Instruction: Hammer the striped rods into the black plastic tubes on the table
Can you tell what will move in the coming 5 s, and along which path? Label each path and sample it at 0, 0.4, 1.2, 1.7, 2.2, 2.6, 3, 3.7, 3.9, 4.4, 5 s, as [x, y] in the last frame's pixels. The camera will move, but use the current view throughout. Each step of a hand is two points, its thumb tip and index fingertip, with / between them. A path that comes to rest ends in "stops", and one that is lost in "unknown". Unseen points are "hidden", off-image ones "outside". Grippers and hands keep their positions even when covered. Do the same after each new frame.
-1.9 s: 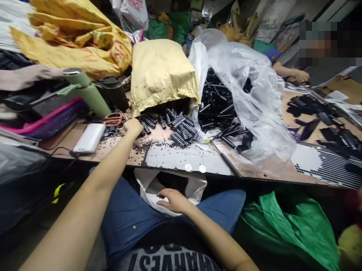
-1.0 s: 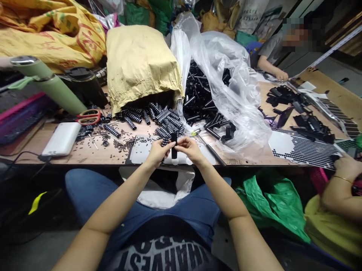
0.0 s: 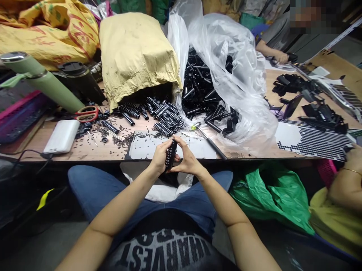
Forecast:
hammer with yellow-green head: [210, 142] [210, 142] [207, 138] [208, 147] [205, 154] [204, 163] [203, 167] [210, 157] [212, 154] [189, 150] [185, 146]
striped rod: [169, 156] [173, 155] [175, 149] [175, 148] [175, 149] [174, 151] [177, 153] [176, 150] [176, 149] [172, 149] [174, 145]
black plastic tube: [173, 154] [176, 154] [180, 147] [180, 147] [180, 149] [178, 151] [181, 153] [179, 151] [180, 148] [167, 149] [179, 143]
left hand: [174, 140]/[176, 140] [177, 141]/[179, 143] [178, 151]/[182, 145] [174, 151]/[180, 145] [174, 152]/[180, 147] [175, 153]/[179, 147] [175, 155]/[185, 146] [176, 154]/[183, 146] [173, 151]/[179, 146] [189, 157]/[182, 142] [180, 149]/[182, 143]
right hand: [168, 172]/[175, 138] [170, 169]/[177, 138] [198, 145]/[204, 137] [211, 157]/[210, 163] [206, 163]/[203, 166] [202, 169]/[201, 172] [197, 172]/[197, 174] unknown

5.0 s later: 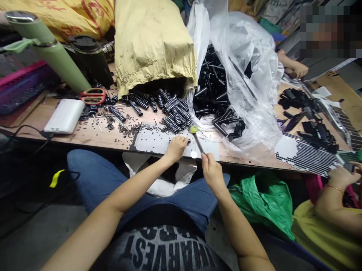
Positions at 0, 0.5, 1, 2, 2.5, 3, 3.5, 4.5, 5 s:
hammer with yellow-green head: [201, 148] [220, 145] [231, 153] [231, 153] [231, 153] [231, 153] [218, 149] [194, 154] [218, 147]
striped rod: hidden [171, 127] [174, 133] [183, 146] [181, 151] [183, 152] [183, 148] [180, 147] hidden
black plastic tube: hidden hidden [218, 132] [197, 146] [187, 151] [187, 151] [189, 146] [176, 146] hidden
left hand: [186, 148]/[189, 141] [171, 131]/[175, 129] [179, 131]/[178, 130] [191, 137]/[189, 139] [188, 134]/[189, 137] [193, 136]/[191, 141] [184, 150]/[189, 145] [189, 154]/[193, 145] [176, 130]/[181, 129]
right hand: [202, 156]/[201, 159] [218, 140]/[219, 140] [216, 135]/[216, 133] [187, 161]/[200, 132] [176, 170]/[193, 133] [177, 165]/[193, 135] [202, 150]/[209, 143] [197, 160]/[196, 163] [217, 139]/[218, 138]

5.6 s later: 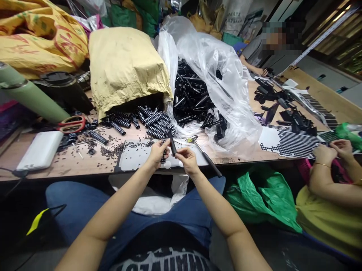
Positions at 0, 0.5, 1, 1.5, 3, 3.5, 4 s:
hammer with yellow-green head: [206, 157] [206, 157] [206, 157] [206, 157] [194, 156] [180, 155] [207, 157]
striped rod: [165, 151] [164, 155] [167, 163] [169, 163] [170, 153] [170, 152] hidden
black plastic tube: [173, 146] [175, 157] [171, 161] [173, 161] [176, 151] [175, 150] hidden
left hand: [169, 140]/[167, 142] [168, 143]/[171, 142] [173, 146]/[174, 145] [175, 146]/[176, 150] [177, 160]/[178, 149] [177, 157]/[179, 150] [159, 137]/[160, 135]
right hand: [176, 152]/[177, 149] [169, 171]/[177, 139] [164, 181]/[172, 143] [166, 182]/[175, 144] [196, 161]/[193, 165] [184, 159]/[184, 163] [194, 134]/[194, 133]

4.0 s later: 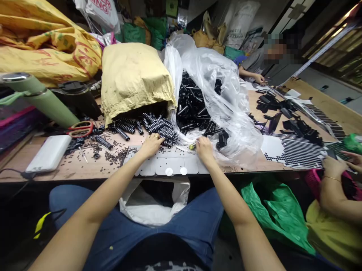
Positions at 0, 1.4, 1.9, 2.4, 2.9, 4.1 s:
striped rod: [159, 140] [172, 158] [158, 159] [162, 161] [168, 166] [173, 163]
black plastic tube: hidden [180, 154] [186, 166] [183, 166] [176, 170] [179, 162]
left hand: [161, 145]/[163, 142] [178, 157]/[176, 157] [159, 162]/[159, 156] [163, 146]/[166, 149] [173, 150]/[176, 151] [173, 166]/[179, 161]
right hand: [196, 142]/[196, 141] [187, 144]/[175, 153] [179, 174]/[189, 154] [175, 180]/[188, 152] [169, 186]/[180, 152] [204, 164]/[207, 163]

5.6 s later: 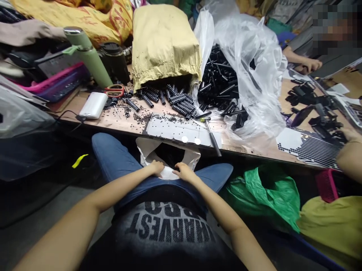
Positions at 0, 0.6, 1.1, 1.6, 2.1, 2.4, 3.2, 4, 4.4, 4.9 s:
striped rod: hidden hidden [135, 102] [167, 118] [173, 118] [174, 123] [174, 125] [180, 130] [186, 131] [185, 132]
black plastic tube: [203, 115] [203, 115] [203, 115] [204, 116] [204, 114] [193, 133] [184, 127] [183, 130] [189, 131] [190, 131]
left hand: [161, 179]/[162, 171] [170, 144]/[170, 140] [140, 103]/[135, 99] [168, 110]/[168, 110] [177, 112]/[177, 111] [171, 128]/[171, 123] [177, 110]/[179, 110] [186, 115]/[187, 119] [188, 133]/[191, 124] [184, 133]/[189, 129]
right hand: [173, 171]/[174, 167] [181, 167]/[183, 168] [175, 165]/[176, 163] [205, 116]/[207, 112] [196, 118]/[211, 105] [186, 137]/[196, 124] [177, 139]/[188, 110] [179, 139]/[186, 114] [184, 137]/[191, 122] [212, 138]/[211, 141]

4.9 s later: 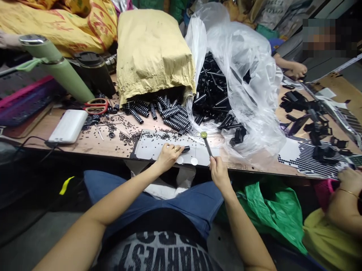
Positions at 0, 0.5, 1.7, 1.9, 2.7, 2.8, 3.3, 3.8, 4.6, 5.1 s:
hammer with yellow-green head: [209, 152] [199, 160] [215, 156] [215, 156] [215, 156] [215, 156] [215, 156] [213, 158] [185, 161] [213, 150]
black plastic tube: [185, 149] [171, 151] hidden hidden hidden hidden hidden hidden hidden hidden
striped rod: hidden hidden [152, 114] [152, 116] [172, 144] [171, 146] [173, 153] [180, 150] [174, 151] hidden
black plastic tube: hidden hidden [200, 120] [205, 121] [181, 147] [183, 145] [176, 152] [185, 148] [169, 150] hidden
left hand: [178, 153]/[183, 147] [192, 165]/[187, 147] [157, 116]/[156, 113] [156, 118]/[153, 111] [182, 138]/[180, 138] [177, 134]/[179, 135] [179, 137]/[181, 141] [180, 152]/[185, 146] [187, 161]/[187, 147] [164, 132]/[162, 125]
right hand: [209, 158]/[208, 161] [198, 167]/[194, 169] [198, 121]/[200, 121] [203, 121]/[203, 122] [178, 157]/[185, 131] [177, 159]/[186, 131] [171, 168]/[180, 136] [189, 156]/[196, 144] [189, 166]/[187, 168] [214, 154]/[213, 158]

